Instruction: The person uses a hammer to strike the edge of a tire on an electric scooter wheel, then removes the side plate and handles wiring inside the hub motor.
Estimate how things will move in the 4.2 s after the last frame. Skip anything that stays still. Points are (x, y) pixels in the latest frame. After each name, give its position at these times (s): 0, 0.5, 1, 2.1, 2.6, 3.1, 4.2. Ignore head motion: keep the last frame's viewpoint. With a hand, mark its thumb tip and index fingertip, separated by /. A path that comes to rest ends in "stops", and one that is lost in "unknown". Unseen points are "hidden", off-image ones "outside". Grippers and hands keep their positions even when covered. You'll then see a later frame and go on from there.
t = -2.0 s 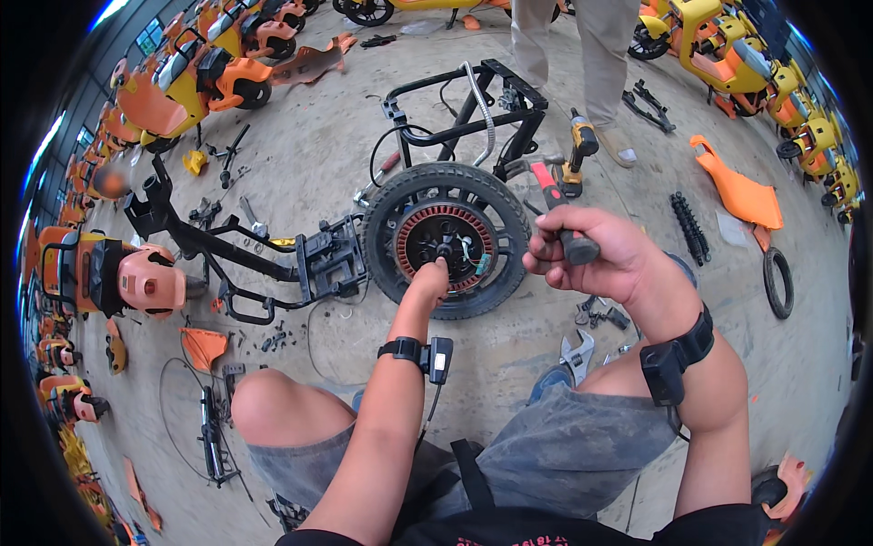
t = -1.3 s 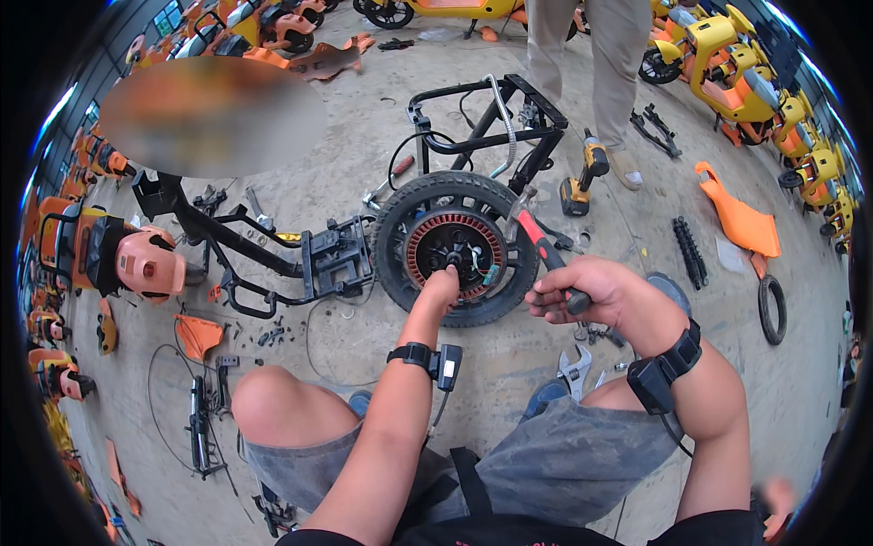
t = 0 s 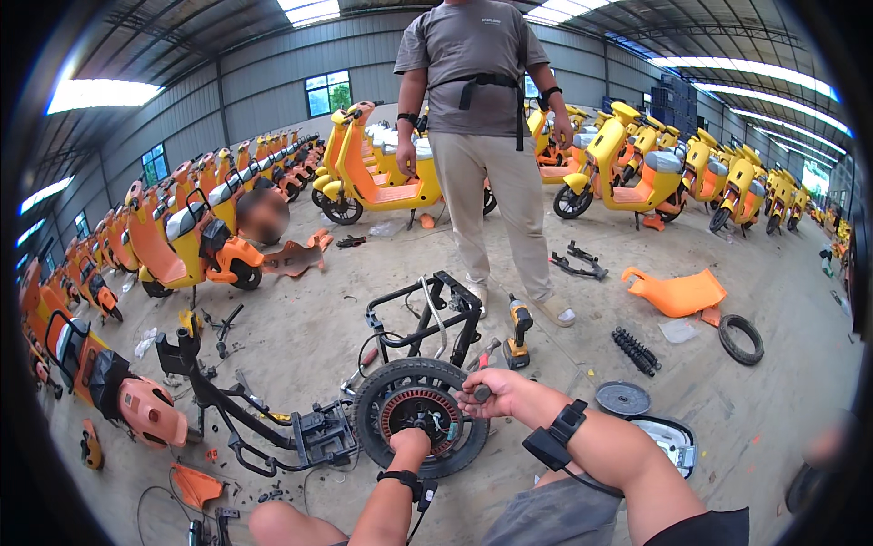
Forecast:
claw hammer with red and black handle: (483, 367) (489, 371) (468, 373) (447, 381) (470, 386) (478, 408) (477, 461)
scooter wheel with hub motor and black tire: (420, 416) (424, 424) (429, 436) (408, 474) (409, 467) (391, 470) (363, 496)
left hand: (420, 440)/(418, 443) (425, 450)/(419, 460) (427, 469)/(417, 478) (338, 429)/(345, 435) (366, 425)/(367, 421) (357, 423)/(360, 418) (311, 465)/(312, 466)
right hand: (464, 385)/(462, 388) (468, 389)/(467, 391) (447, 394)/(447, 396) (423, 404)/(423, 408) (449, 410)/(448, 414) (469, 431)/(467, 436) (485, 489)/(491, 483)

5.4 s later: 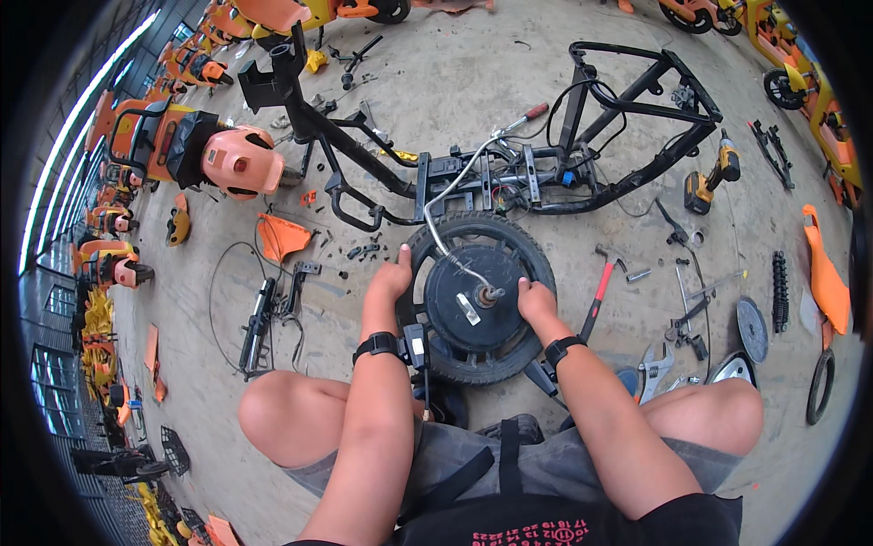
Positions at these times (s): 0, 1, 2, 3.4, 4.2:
left hand: (405, 244)/(389, 269) (456, 278)/(430, 277) (452, 278)/(426, 275) (461, 300)/(424, 296) (487, 318)/(449, 335)
right hand: (523, 278)/(529, 290) (516, 275)/(525, 288) (516, 276)/(524, 285) (513, 256)/(524, 265) (474, 244)/(481, 245)

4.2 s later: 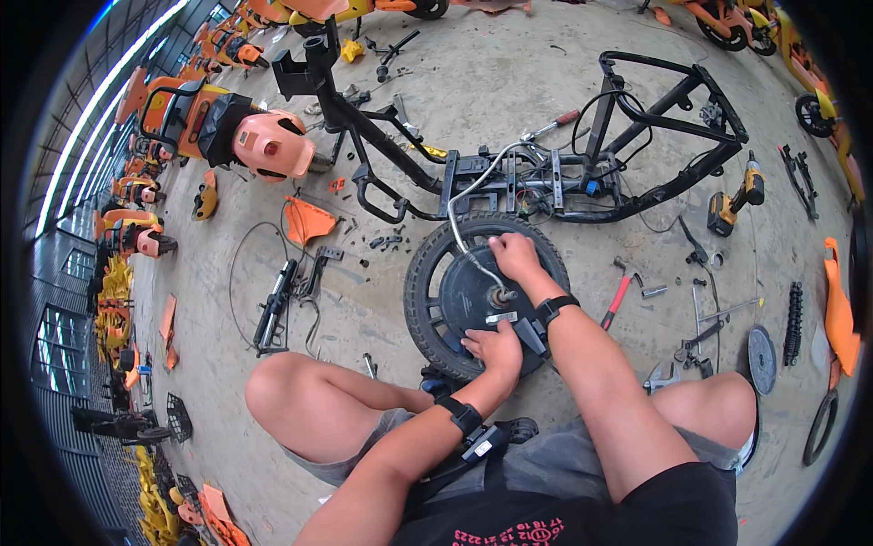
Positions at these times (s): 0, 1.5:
left hand: (502, 317)/(463, 330) (490, 309)/(448, 312)
right hand: (497, 243)/(504, 245) (513, 251)/(518, 252)

